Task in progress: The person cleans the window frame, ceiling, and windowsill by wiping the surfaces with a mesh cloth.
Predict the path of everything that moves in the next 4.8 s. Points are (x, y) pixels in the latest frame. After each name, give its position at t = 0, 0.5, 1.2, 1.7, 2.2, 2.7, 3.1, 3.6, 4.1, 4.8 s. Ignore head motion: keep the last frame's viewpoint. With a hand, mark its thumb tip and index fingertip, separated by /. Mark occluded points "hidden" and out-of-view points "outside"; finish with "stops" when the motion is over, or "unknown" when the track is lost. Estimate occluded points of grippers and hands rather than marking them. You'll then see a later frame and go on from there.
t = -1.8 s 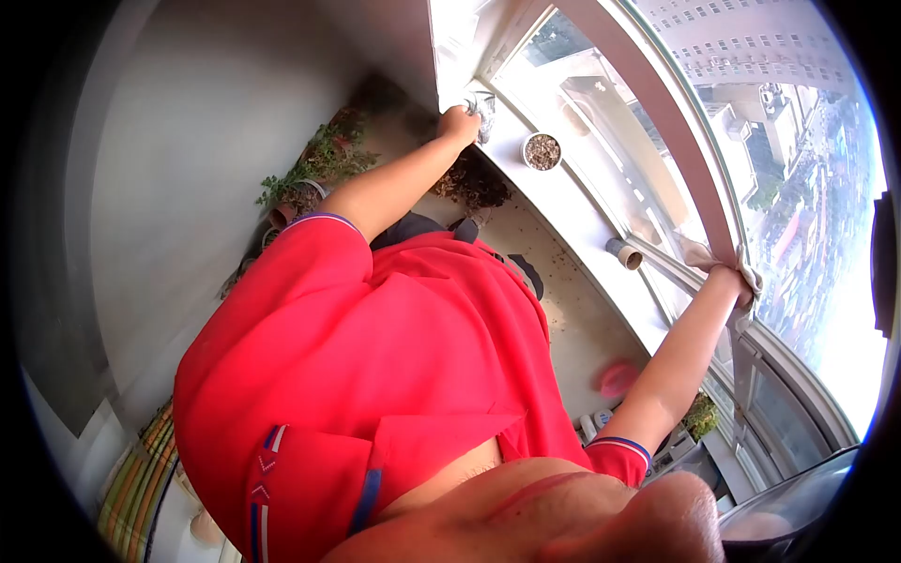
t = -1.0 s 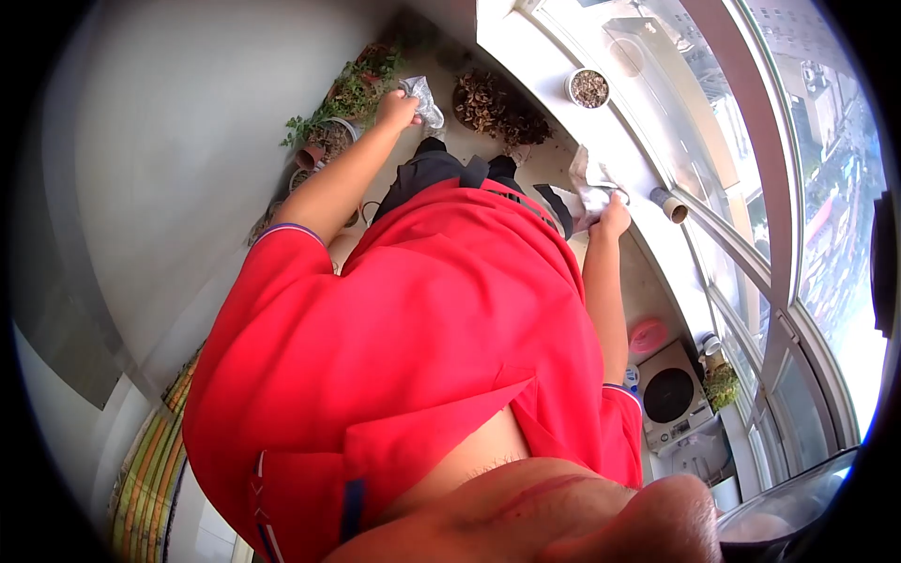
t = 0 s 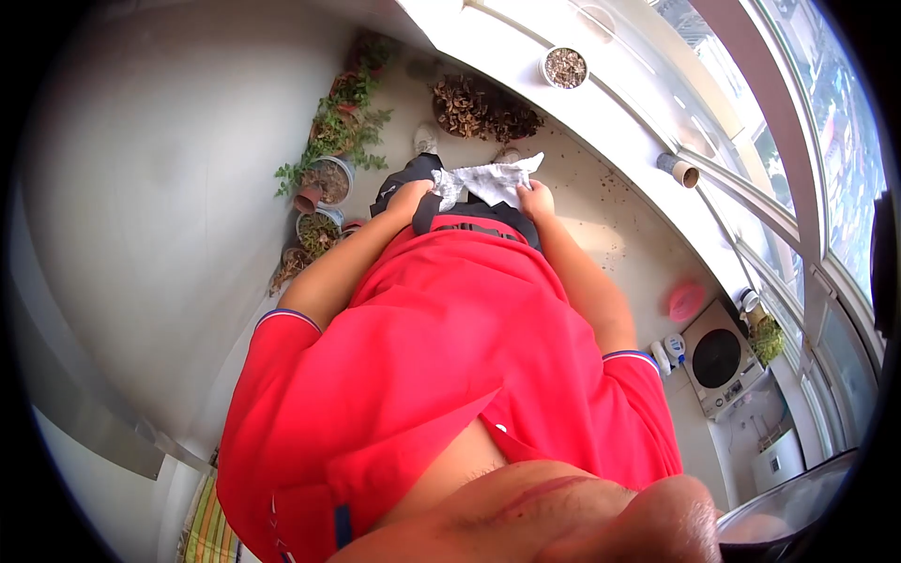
gray mesh cloth: (445, 187) (477, 164) (481, 48) (481, 45) (474, 43) (476, 43) (479, 50) stops
stained white rag: (498, 179) (561, 141) (605, 117) (615, 118) (597, 115) stops
left hand: (435, 194)/(426, 196) (471, 167)/(458, 171) (478, 55)/(472, 54) (483, 52)/(474, 61) (479, 53)/(470, 62) stops
right hand: (518, 185)/(526, 182) (572, 134)/(581, 132) (616, 116)/(619, 117) (617, 116)/(620, 114) (605, 116)/(621, 113) (526, 66)/(527, 58) (500, 77)/(506, 60) (522, 78)/(536, 61) (524, 86)/(528, 77) (481, 152)/(463, 145)

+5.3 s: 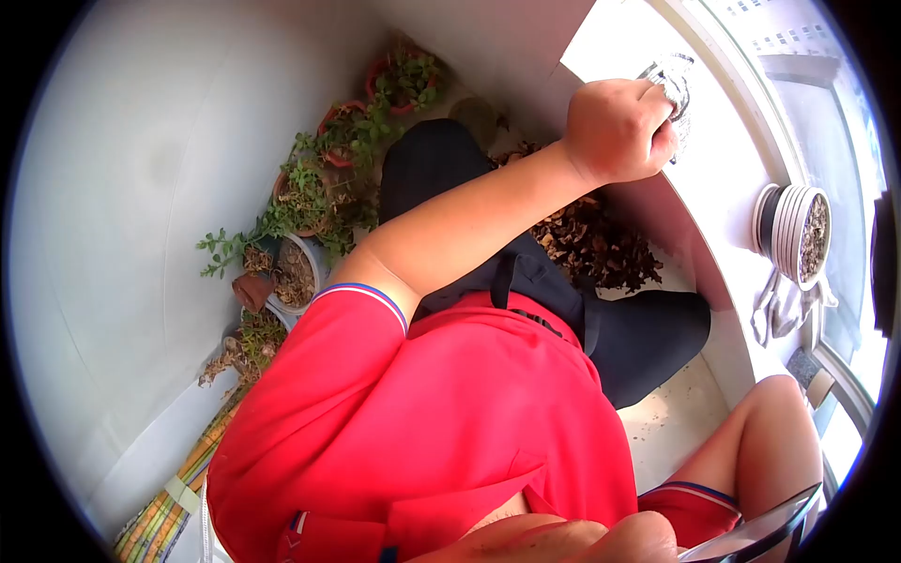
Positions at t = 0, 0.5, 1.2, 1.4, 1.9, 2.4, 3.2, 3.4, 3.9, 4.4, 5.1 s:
left hand: (663, 122)/(653, 119) (674, 92)/(664, 100) unknown

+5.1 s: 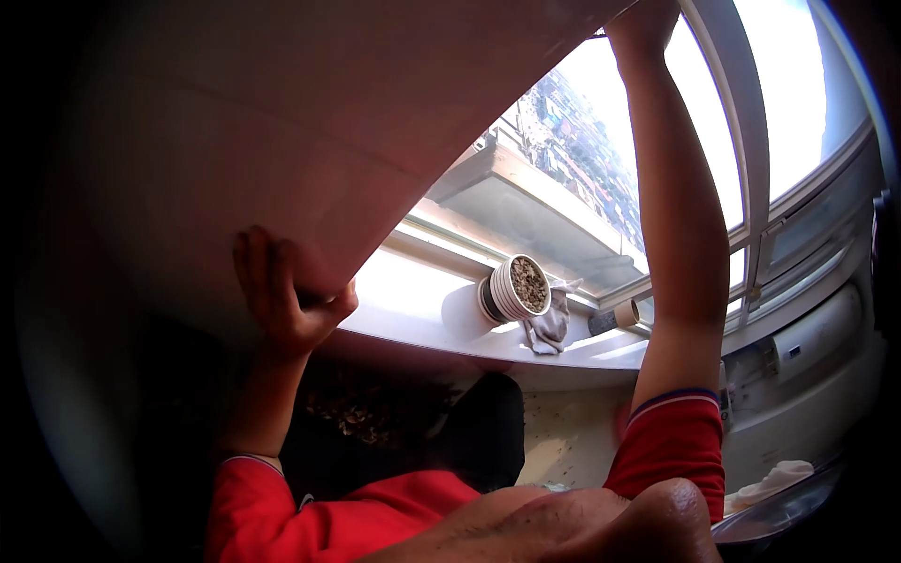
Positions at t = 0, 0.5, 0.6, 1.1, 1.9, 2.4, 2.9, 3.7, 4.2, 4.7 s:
gray mesh cloth: (597, 34) (581, 23) (549, 53) (571, 34) (568, 30) (596, 39) (611, 34) (598, 37) (596, 38) (600, 31)
left hand: (338, 273)/(279, 235) (338, 274)/(280, 235) (334, 275)/(280, 237) (337, 275)/(281, 237) (281, 281)/(220, 235) (178, 227)/(147, 203) (183, 228)/(154, 200) (179, 230)/(155, 201) stops
right hand: outside outside outside/(569, 12) outside/(580, 1) outside outside outside outside stops

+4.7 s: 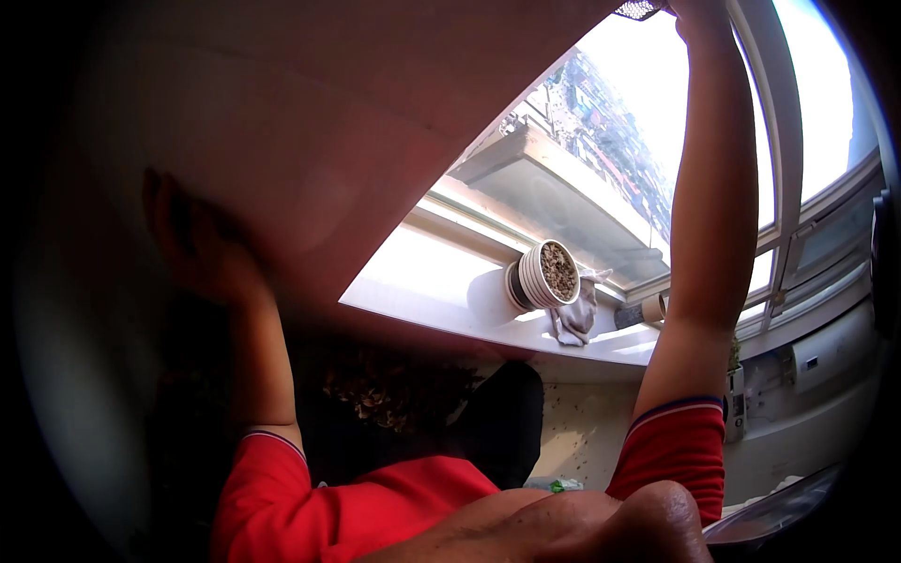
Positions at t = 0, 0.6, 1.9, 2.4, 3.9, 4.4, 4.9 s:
gray mesh cloth: (638, 10) (599, 12) outside (587, 13) (610, 19) (573, 23) (529, 31)
left hand: (191, 206)/(170, 173) (189, 197)/(172, 171) (185, 212)/(173, 180) (187, 210)/(175, 179) (186, 210)/(178, 183) (184, 218)/(177, 189) (265, 241)/(199, 196)

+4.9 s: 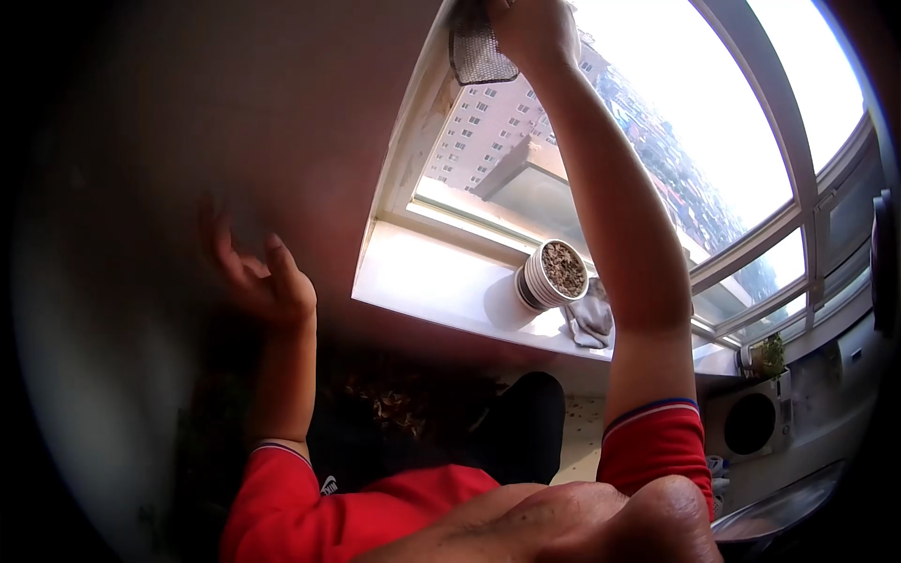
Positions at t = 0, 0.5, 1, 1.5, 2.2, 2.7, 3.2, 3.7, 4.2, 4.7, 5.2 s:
gray mesh cloth: (481, 46) (484, 182) (607, 27) (571, 5) (653, 23) (633, 11) (620, 6) outside (623, 1) outside (551, 160)
left hand: (269, 227)/(226, 197) (399, 154)/(319, 70) (388, 160)/(321, 92) (382, 163)/(319, 93) (378, 165)/(325, 101) (376, 165)/(324, 103) (374, 171)/(325, 108) stops
right hand: outside (504, 147)/(505, 139) outside outside outside/(672, 10) outside outside outside outside outside (583, 116)/(588, 150)

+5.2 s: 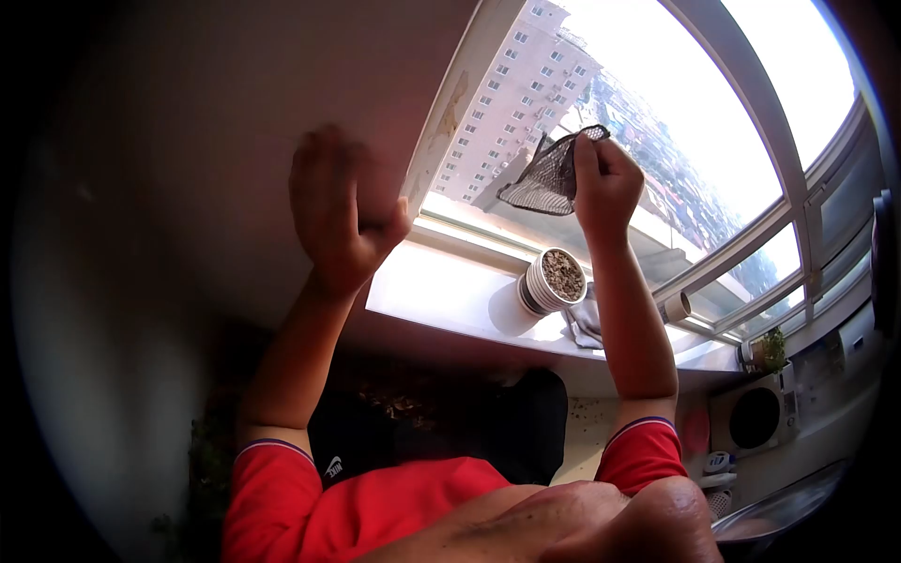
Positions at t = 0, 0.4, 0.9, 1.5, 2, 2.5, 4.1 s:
gray mesh cloth: (548, 177) (460, 320) (444, 316) (442, 320) stops
left hand: (395, 195)/(349, 142) (409, 193)/(360, 140) (407, 199)/(356, 145) (592, 141)/(626, 120) (624, 3)/outside (604, 17)/(623, 13) (593, 10)/outside
right hand: (575, 137)/(581, 167) (467, 297)/(485, 314) (451, 291)/(449, 298) (448, 295)/(446, 299) stops

